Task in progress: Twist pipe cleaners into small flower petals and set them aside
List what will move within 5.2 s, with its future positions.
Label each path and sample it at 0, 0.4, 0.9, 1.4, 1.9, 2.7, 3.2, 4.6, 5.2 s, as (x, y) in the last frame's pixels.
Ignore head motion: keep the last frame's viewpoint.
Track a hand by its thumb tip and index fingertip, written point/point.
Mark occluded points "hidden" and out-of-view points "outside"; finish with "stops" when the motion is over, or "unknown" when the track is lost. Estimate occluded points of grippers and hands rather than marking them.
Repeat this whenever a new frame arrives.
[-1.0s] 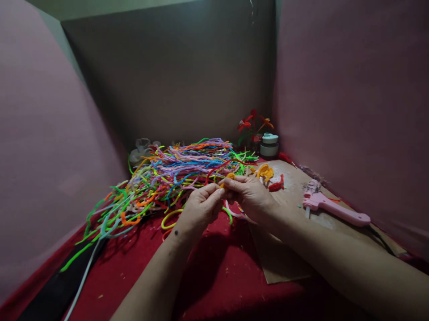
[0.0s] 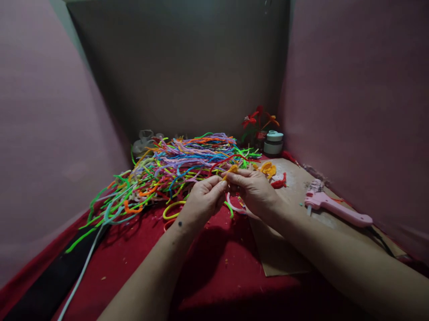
orange pipe cleaner: (230, 173) (230, 174) (232, 175) (235, 172) (232, 176) (228, 179) stops
left hand: (228, 182)/(224, 196) (230, 185)/(226, 196) (233, 191)/(231, 201) (224, 181)/(226, 177) (230, 191)/(242, 186) (218, 189)/(225, 189) (219, 191)/(218, 196) (230, 193)/(220, 199) (226, 199)/(229, 180)
right hand: (227, 176)/(226, 180) (225, 178)/(226, 180) (231, 172)/(234, 175) (234, 169)/(236, 169) (227, 184)/(231, 183) (230, 192)/(227, 189) (229, 194)/(230, 192) (223, 189)/(225, 194) (225, 184)/(227, 184)

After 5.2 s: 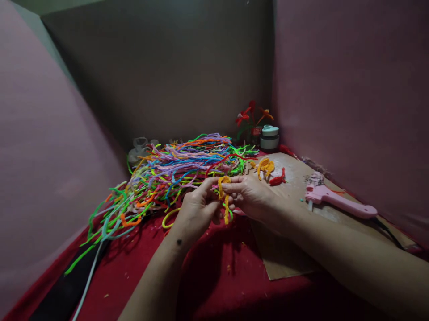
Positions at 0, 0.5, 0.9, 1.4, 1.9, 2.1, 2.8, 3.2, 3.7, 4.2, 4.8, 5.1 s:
left hand: (223, 203)/(225, 183) (224, 212)/(227, 204) (225, 193)/(222, 199) (224, 194)/(224, 201) (224, 193)/(219, 195) (219, 190)/(214, 192) (221, 193)/(217, 195) (224, 190)/(215, 182) (223, 190)/(218, 191) (221, 191)/(217, 197) (215, 194)/(211, 200) (216, 188)/(214, 186)
right hand: (220, 188)/(222, 188) (222, 182)/(228, 184) (220, 188)/(224, 191) (225, 198)/(223, 194) (221, 194)/(221, 190) (216, 199)/(219, 199) (226, 179)/(232, 175) (226, 182)/(233, 171) (224, 187)/(225, 175) (227, 170)/(230, 176) (228, 169)/(230, 175) (225, 171)/(229, 180)

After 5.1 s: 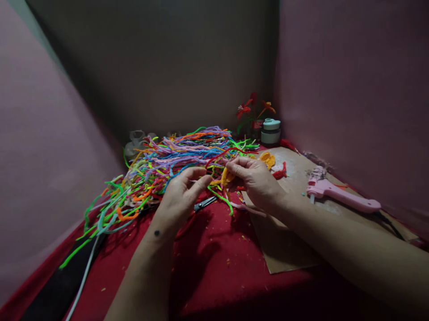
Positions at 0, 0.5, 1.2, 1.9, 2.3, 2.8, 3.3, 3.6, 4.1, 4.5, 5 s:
orange pipe cleaner: (226, 177) (224, 180) (214, 181) (216, 191) (215, 192) (214, 185) (216, 192) (217, 189) (215, 190) (222, 175) (226, 172)
left hand: (216, 181)/(214, 179) (226, 190)/(219, 199) (217, 182)/(217, 177) (217, 185)/(216, 194) (215, 187)/(211, 198) (216, 182)/(214, 188) (217, 180)/(217, 189) (219, 181)/(220, 188) (216, 178)/(217, 187) (221, 190)/(219, 198) (214, 184)/(214, 190)
right hand: (226, 163)/(230, 173) (225, 169)/(235, 178) (212, 189)/(217, 202) (213, 201)/(224, 206) (213, 201)/(225, 209) (214, 194)/(222, 208) (216, 200)/(217, 208) (216, 197)/(218, 205) (212, 193)/(219, 200) (218, 183)/(228, 190) (221, 177)/(234, 185)

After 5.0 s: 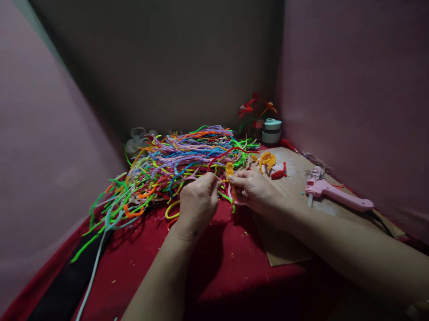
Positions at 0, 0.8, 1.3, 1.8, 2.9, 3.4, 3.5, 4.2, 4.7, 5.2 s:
orange pipe cleaner: (229, 172) (237, 165) (231, 167) (222, 177) (220, 181) (220, 181) (221, 180) stops
left hand: (218, 183)/(218, 188) (240, 185)/(238, 191) (215, 179)/(216, 183) (225, 184)/(222, 183) (223, 187)/(224, 185) (224, 189)/(225, 184) (224, 189)/(225, 183) (224, 187)/(223, 185) stops
right hand: (225, 177)/(237, 184) (232, 171)/(234, 178) (227, 173)/(234, 179) (222, 190)/(231, 193) (226, 188)/(225, 193) (227, 188)/(225, 192) (227, 188)/(225, 192) (228, 188)/(228, 192) (228, 189)/(226, 189) (228, 188)/(228, 194)

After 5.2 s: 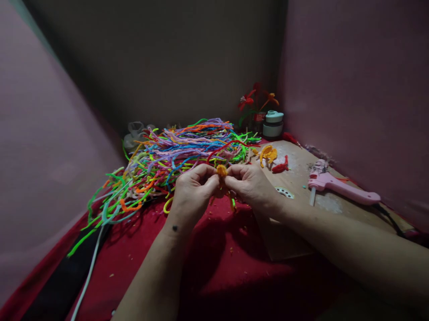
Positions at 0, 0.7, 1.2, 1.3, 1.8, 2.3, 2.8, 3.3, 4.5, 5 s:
orange pipe cleaner: (221, 171) (221, 174) (217, 178) (216, 177) (217, 180) (219, 178) (215, 178) (216, 173) (225, 165) (231, 160)
left hand: (221, 178)/(222, 180) (220, 181)/(220, 180) (218, 189)/(221, 187) (216, 187)/(219, 185) (218, 188)/(220, 189) (219, 187)/(222, 184) (218, 175)/(215, 181) (221, 175)/(218, 176) (227, 184)/(221, 192) (218, 170)/(216, 175)
right hand: (227, 181)/(227, 188) (224, 182)/(227, 191) (223, 186)/(224, 193) (221, 186)/(222, 193) (222, 188)/(222, 195) (221, 190)/(220, 195) (215, 187)/(217, 193) (215, 187)/(217, 191) (221, 173)/(228, 182) (224, 167)/(228, 171)

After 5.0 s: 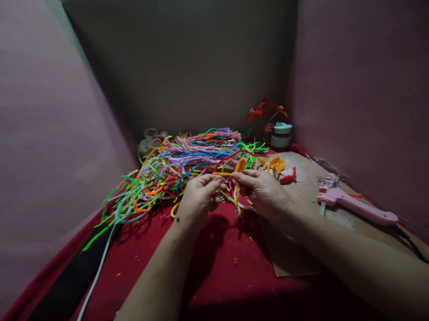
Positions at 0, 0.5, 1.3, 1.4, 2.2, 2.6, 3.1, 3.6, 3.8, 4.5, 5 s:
orange pipe cleaner: (239, 169) (240, 170) (230, 175) (230, 175) (230, 179) (233, 179) (229, 179) (227, 182) (225, 189) (227, 192) (228, 188)
left hand: (226, 177)/(225, 182) (239, 188)/(236, 184) (229, 180)/(227, 186) (228, 180)/(227, 185) (226, 188)/(227, 191) (231, 186)/(231, 186) (233, 181)/(233, 186) (229, 183)/(229, 178) (229, 183)/(229, 187) (230, 181)/(226, 191) (226, 177)/(225, 181)
right hand: (233, 175)/(236, 179) (231, 179)/(236, 186) (228, 187)/(231, 185) (228, 186)/(231, 185) (226, 188)/(234, 192) (233, 187)/(236, 196) (234, 189)/(236, 198) (225, 196)/(230, 205) (224, 201)/(229, 209) (222, 201)/(231, 207) (225, 197)/(234, 203)

